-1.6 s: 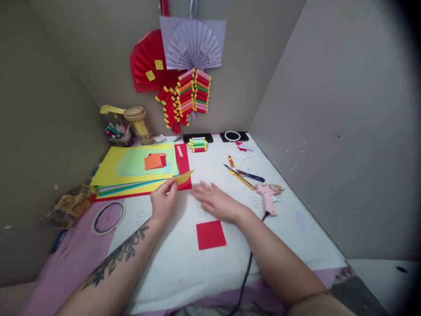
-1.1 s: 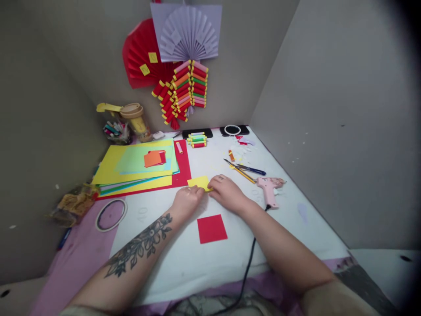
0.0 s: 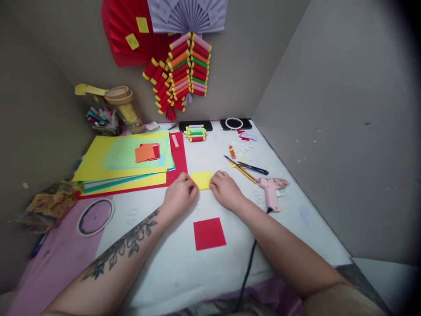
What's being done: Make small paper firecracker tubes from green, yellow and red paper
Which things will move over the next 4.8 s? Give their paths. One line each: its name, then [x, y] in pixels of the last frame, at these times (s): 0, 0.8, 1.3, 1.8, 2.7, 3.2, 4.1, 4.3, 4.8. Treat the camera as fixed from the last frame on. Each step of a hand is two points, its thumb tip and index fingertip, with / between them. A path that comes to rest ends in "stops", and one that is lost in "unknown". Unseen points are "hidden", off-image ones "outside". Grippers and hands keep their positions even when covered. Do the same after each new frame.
yellow craft knife: [242, 170] [242, 170] [242, 170] [242, 170] [242, 170] [242, 170] [234, 169] [226, 183] [227, 190]
left hand: [195, 186]/[194, 191] [193, 188]/[193, 191] [196, 193]/[198, 194] [190, 197]/[193, 197] [191, 199]/[196, 194] [186, 200]/[189, 201] [192, 187]/[191, 191] [190, 186]/[192, 187] [199, 194]/[205, 191]
right hand: [211, 184]/[210, 187] [211, 183]/[211, 185] [213, 184]/[206, 186] [219, 189]/[213, 191] [217, 196]/[204, 189] [224, 190]/[215, 187] [237, 177]/[234, 168] [232, 187]/[227, 183] [232, 191]/[228, 191]

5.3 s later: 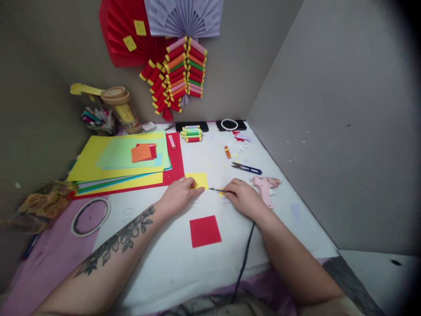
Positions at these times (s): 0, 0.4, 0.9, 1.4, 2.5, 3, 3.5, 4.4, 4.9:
small yellow paper square: [197, 181] [197, 181] [197, 182] [197, 182] [196, 181] [198, 181] [199, 184] [185, 182] [185, 182]
yellow craft knife: [222, 191] [222, 192] [222, 188] [222, 191] [211, 184] [233, 178] [226, 184] [207, 187] [208, 189]
thin yellow paper strip: hidden hidden hidden hidden [203, 191] [209, 162] [210, 166] hidden hidden
left hand: [196, 193]/[203, 190] [196, 193]/[205, 190] [198, 192]/[200, 192] [200, 192]/[200, 191] [199, 191]/[201, 193] [202, 159]/[204, 161] [192, 193]/[191, 193] [178, 192]/[185, 193] [188, 193]/[185, 192]
right hand: [228, 192]/[223, 193] [228, 193]/[222, 195] [227, 191]/[222, 192] [225, 193]/[219, 195] [213, 188]/[211, 185] [233, 172]/[230, 173] [224, 177]/[222, 178] [210, 185]/[203, 184] [208, 189]/[202, 189]

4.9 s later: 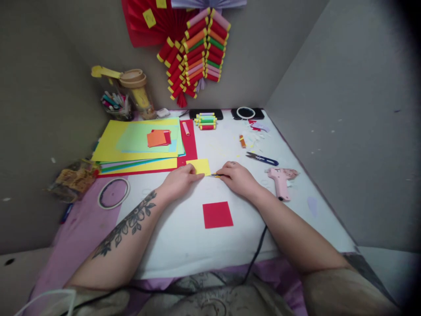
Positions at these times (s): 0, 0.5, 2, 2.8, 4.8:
yellow craft knife: [221, 176] [220, 176] [217, 177] [209, 181] [210, 193]
left hand: [202, 178]/[198, 177] [195, 176]/[200, 175] [196, 179]/[199, 179] [193, 179]/[199, 179] [82, 177]/[78, 178]
right hand: [221, 175]/[215, 175] [222, 177]/[215, 177] [218, 176]/[211, 176] [210, 180]/[205, 181] [210, 178]/[209, 181]

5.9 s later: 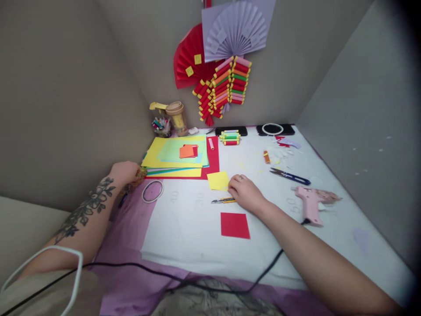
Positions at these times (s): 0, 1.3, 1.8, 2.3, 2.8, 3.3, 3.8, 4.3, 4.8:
thin yellow paper strip: hidden hidden [224, 191] [231, 182] [238, 173] hidden hidden hidden hidden
left hand: [140, 177]/[136, 178] [137, 165]/[134, 166] unknown
right hand: [230, 188]/[230, 191] [230, 188]/[229, 190] [234, 183]/[229, 182] [230, 187]/[230, 189] [249, 175]/[248, 178] [229, 191]/[225, 190] [228, 187]/[226, 187] [229, 183]/[228, 187] [231, 181]/[230, 185]

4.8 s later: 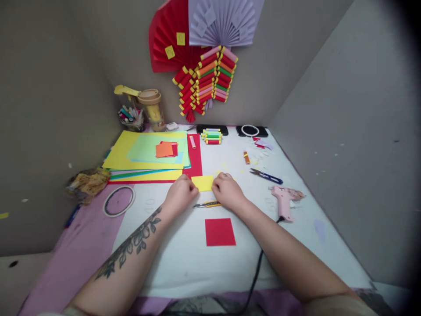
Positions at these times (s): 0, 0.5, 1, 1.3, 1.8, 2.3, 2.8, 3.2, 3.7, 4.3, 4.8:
yellow craft knife: [212, 205] [212, 205] [212, 205] [212, 205] [212, 205] [212, 205] [209, 204] [217, 194] [224, 189] [224, 189] [225, 194]
left hand: [194, 188]/[194, 194] [194, 188]/[193, 193] [191, 188]/[192, 187] [197, 190]/[201, 192] [189, 192]/[191, 195] [194, 195]/[198, 195] [185, 185]/[190, 186] [194, 188]/[197, 187] [201, 192]/[207, 191] stops
right hand: [215, 185]/[213, 188] [214, 185]/[214, 188] [210, 187]/[204, 187] [209, 193]/[207, 194] [221, 192]/[218, 196] [213, 198]/[206, 193] [213, 201]/[210, 199] [219, 194]/[219, 194] [228, 191]/[225, 190] [227, 191]/[224, 192] [229, 193]/[225, 194]

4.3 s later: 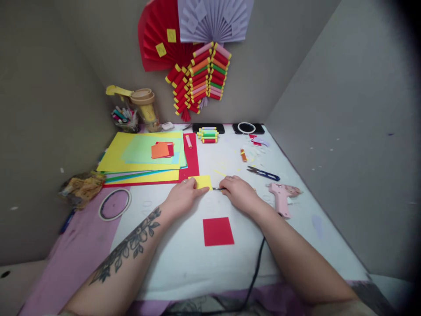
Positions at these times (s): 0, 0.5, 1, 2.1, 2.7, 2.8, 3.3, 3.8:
left hand: [198, 192]/[206, 190] [196, 192]/[206, 188] [193, 193]/[196, 191] [199, 194]/[206, 191] [198, 194]/[205, 190] [198, 193]/[204, 192] [199, 194]/[202, 195] [201, 193]/[201, 196]
right hand: [224, 190]/[221, 191] [227, 192]/[222, 193] [226, 190]/[220, 188] [223, 184]/[218, 185] [223, 186]/[218, 187] [223, 184]/[218, 185] [222, 184]/[217, 185] [220, 186]/[214, 187]

